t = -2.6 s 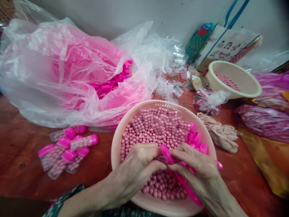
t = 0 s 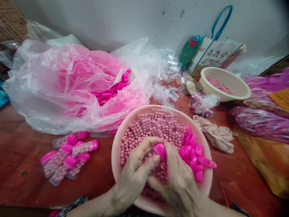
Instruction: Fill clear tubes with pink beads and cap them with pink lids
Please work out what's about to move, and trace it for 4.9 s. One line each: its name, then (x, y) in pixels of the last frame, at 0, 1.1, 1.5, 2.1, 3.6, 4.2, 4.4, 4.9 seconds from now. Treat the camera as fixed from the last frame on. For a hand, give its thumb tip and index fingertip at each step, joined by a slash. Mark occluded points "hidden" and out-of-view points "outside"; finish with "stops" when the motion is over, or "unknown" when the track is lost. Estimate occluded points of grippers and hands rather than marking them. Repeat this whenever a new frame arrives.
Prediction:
clear tube of pink beads: (153, 158) (145, 164) (124, 168) (93, 174) (42, 185) stops
pink flip lid: (160, 151) (143, 146) (125, 149) (98, 153) (51, 170) stops
clear tube of pink beads: hidden hidden hidden hidden hidden hidden (165, 136) (170, 147)
pink flip lid: hidden hidden hidden hidden (167, 156) (185, 155) (186, 148) (179, 141)
left hand: (161, 155)/(163, 143) (147, 154)/(146, 139) unknown
right hand: (152, 170)/(161, 142) (181, 149)/(183, 133) (181, 163)/(172, 160) (147, 179)/(147, 146) (171, 153)/(167, 160) (186, 146)/(180, 146) (184, 147)/(181, 146) (190, 144)/(192, 142)

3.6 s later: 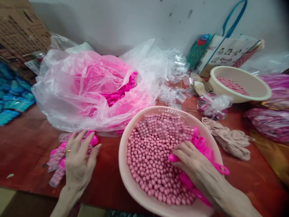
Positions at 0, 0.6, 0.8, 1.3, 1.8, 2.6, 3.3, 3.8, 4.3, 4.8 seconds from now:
clear tube of pink beads: hidden hidden (171, 137) (176, 149) (168, 159) (163, 150) (160, 150) (158, 154) (159, 148) (161, 149)
pink flip lid: (174, 158) (190, 157) (192, 151) (184, 143) (175, 149) (170, 146) (167, 145) (161, 142) (165, 136) (169, 143)
left hand: (99, 144)/(99, 131) (159, 139)/(166, 139) (164, 142)/(172, 132) (178, 153)/(177, 151) (177, 162)/(176, 155) (172, 154)/(172, 154) (170, 149)/(169, 153) (167, 149)/(160, 153) (166, 141)/(169, 141) (166, 148)/(166, 130)
right hand: (178, 155)/(173, 162) (193, 149)/(187, 148) (191, 150)/(188, 148) (198, 147)/(201, 144) (191, 157)/(187, 160) (178, 155)/(171, 140) (165, 162)/(167, 139) (159, 155)/(165, 155) (164, 156)/(171, 133) (156, 162)/(166, 147)

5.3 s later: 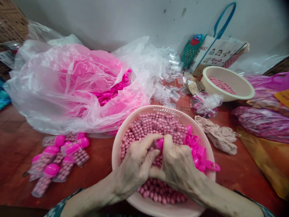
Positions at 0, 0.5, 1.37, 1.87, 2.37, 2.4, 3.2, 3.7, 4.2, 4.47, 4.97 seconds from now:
clear tube of pink beads: (157, 156) (116, 145) (110, 149) (107, 151) stops
pink flip lid: (160, 144) (118, 131) (102, 145) stops
clear tube of pink beads: hidden hidden hidden (147, 138) (150, 147) (151, 147) (153, 154) (151, 154) (150, 156) (149, 156) (152, 158)
pink flip lid: hidden hidden hidden hidden (176, 154) (176, 154) (161, 153) (159, 153) (158, 153) (157, 153) (161, 155)
left hand: (156, 150)/(165, 138) (118, 138)/(111, 125) (132, 134)/(135, 131) (148, 141)/(152, 132) (155, 153)/(157, 149) (156, 154)/(158, 151) (158, 159)/(162, 160) (154, 162)/(156, 161) (156, 160)/(157, 164) (154, 161)/(155, 162) (160, 162)/(160, 167)
right hand: (145, 158)/(160, 151) (171, 140)/(173, 125) (175, 171)/(174, 179) (180, 173)/(176, 182) unknown

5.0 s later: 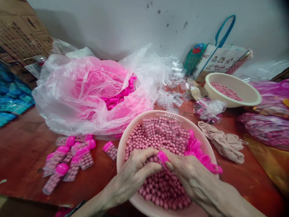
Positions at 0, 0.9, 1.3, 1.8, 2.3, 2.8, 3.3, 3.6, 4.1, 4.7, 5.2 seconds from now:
clear tube of pink beads: (154, 160) (154, 161) (151, 161) (151, 164) (148, 165) (149, 165) (149, 171) (136, 167) (112, 162) (94, 158) (94, 158)
pink flip lid: (163, 158) (162, 160) (159, 158) (154, 155) (149, 153) (154, 154) (150, 156) (138, 151) (118, 152) (102, 152) (102, 152)
left hand: (162, 164)/(162, 169) (162, 166)/(166, 165) (157, 164)/(160, 166) (156, 160)/(158, 156) (152, 158)/(156, 150) (154, 159)/(153, 139) (153, 159)/(159, 152) (135, 156)/(134, 142) (113, 150)/(117, 144) (148, 130)/(147, 129) (152, 135)/(155, 135)

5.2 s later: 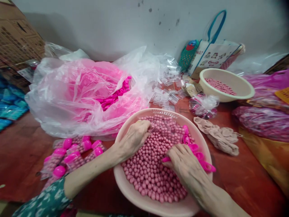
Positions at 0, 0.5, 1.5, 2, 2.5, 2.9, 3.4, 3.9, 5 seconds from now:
clear tube of pink beads: (148, 128) (150, 133) (152, 151) (150, 157) (149, 154) (148, 158) (149, 155) (147, 159) (146, 158)
pink flip lid: (167, 160) (170, 141) (167, 139) (157, 147) (156, 147) (156, 153) (157, 147) (154, 154) (150, 147)
left hand: (148, 133)/(150, 132) (155, 136)/(156, 132) (158, 160)/(159, 150) (156, 157)/(156, 155) (156, 157)/(158, 155) (155, 158)/(159, 152) (155, 153)/(158, 142) (154, 160)/(158, 152) (152, 154)/(157, 141)
right hand: (167, 156)/(170, 164) (167, 145)/(166, 141) (171, 129)/(172, 129) (161, 148)/(168, 147) (163, 153)/(167, 159) (160, 161)/(166, 165) (153, 164)/(163, 145) (147, 169)/(150, 150) (145, 162)/(147, 151)

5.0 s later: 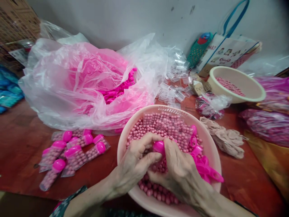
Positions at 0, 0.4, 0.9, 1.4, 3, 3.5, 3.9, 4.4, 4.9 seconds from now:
clear tube of pink beads: (155, 159) (155, 155) (107, 144) hidden (112, 143) stops
pink flip lid: (158, 147) (157, 142) (104, 136) (107, 137) stops
clear tube of pink beads: hidden hidden hidden hidden (159, 156) (155, 154) (155, 156) (155, 149) (158, 153)
pink flip lid: hidden hidden (170, 152) (166, 150) (168, 155) (162, 150) (162, 146) (162, 142) (160, 140)
left hand: (161, 155)/(168, 142) (157, 149)/(158, 136) (103, 136)/(99, 128) (159, 130)/(166, 120) (161, 159)/(169, 143) (162, 152)/(168, 150) (161, 149)/(164, 139) (160, 149)/(164, 131) (159, 146)/(169, 135)
right hand: (153, 163)/(155, 151) (154, 160)/(161, 135) (182, 161)/(168, 155) (175, 153)/(171, 155) (161, 174)/(169, 163) (150, 165)/(165, 156) (157, 161)/(163, 147) (152, 164)/(159, 141) (146, 156)/(159, 147)

